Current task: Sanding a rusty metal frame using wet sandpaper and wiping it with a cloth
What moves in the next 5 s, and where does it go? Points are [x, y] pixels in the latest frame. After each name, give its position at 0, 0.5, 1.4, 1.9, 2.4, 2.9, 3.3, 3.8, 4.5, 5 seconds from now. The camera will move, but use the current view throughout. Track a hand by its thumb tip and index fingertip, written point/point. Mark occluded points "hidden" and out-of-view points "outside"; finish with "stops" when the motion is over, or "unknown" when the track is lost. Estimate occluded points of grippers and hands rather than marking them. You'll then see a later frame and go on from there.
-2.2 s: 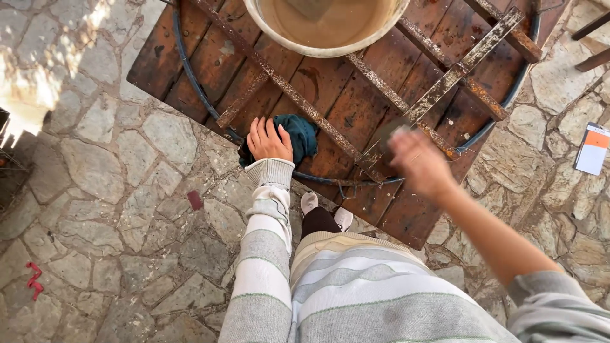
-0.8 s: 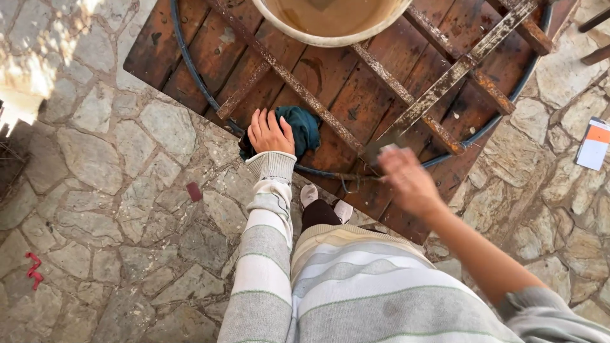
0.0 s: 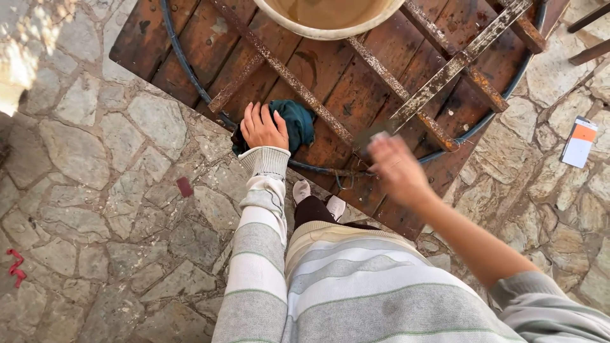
dark sandpaper sheet: [376, 141] [383, 118] [386, 132] [414, 101] [358, 149] [383, 137] [370, 153] [376, 125] [380, 119] [392, 137]
right hand: [374, 164]/[369, 147] [384, 137]/[380, 120] [378, 161]/[377, 137] [403, 127]/[406, 105] [350, 176]/[349, 156] [376, 165]/[375, 143] [367, 175]/[364, 157] [371, 147]/[368, 128] [375, 142]/[373, 123] [381, 161]/[381, 142]

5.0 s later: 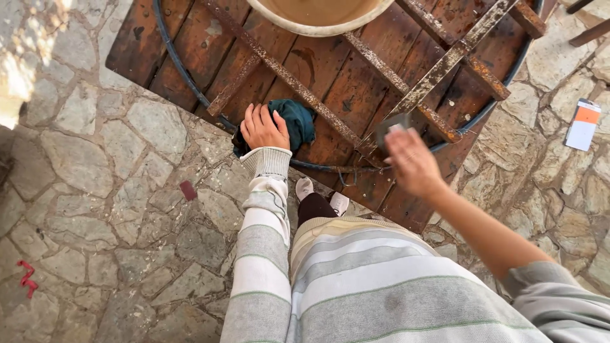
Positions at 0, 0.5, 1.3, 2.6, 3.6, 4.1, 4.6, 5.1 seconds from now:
dark sandpaper sheet: [395, 131] [400, 107] [383, 132] [413, 19] outside outside [418, 99] [422, 111]
left hand: [275, 113]/[266, 106] [276, 113]/[266, 105] [275, 111]/[266, 104] [273, 111]/[265, 102] [273, 114]/[268, 107] [274, 115]/[269, 107] [276, 110]/[270, 101] [262, 115]/[231, 121]
right hand: [385, 156]/[384, 137] [394, 133]/[394, 114] [379, 156]/[374, 138] outside/[422, 0] outside outside [405, 116]/[414, 95] [407, 133]/[415, 113]

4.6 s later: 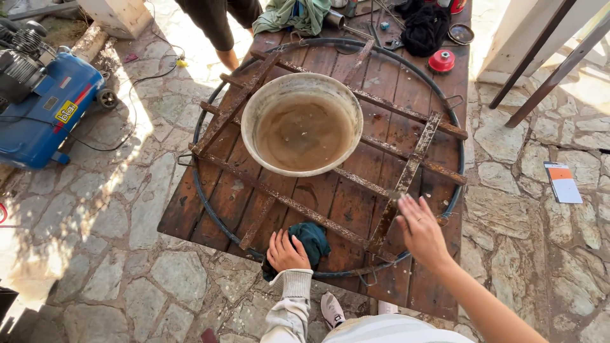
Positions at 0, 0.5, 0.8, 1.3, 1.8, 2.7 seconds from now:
dark sandpaper sheet: [400, 202] [408, 210] [385, 234] [405, 188] [372, 237] [428, 212]
left hand: [293, 236]/[287, 230] [283, 243]/[258, 254] [266, 249]/[254, 283] [270, 250]/[254, 272] stops
right hand: [396, 217]/[396, 201] [404, 229]/[403, 213] [388, 258]/[383, 240] [403, 206]/[401, 190] [379, 258]/[370, 244] [447, 194]/[429, 200]

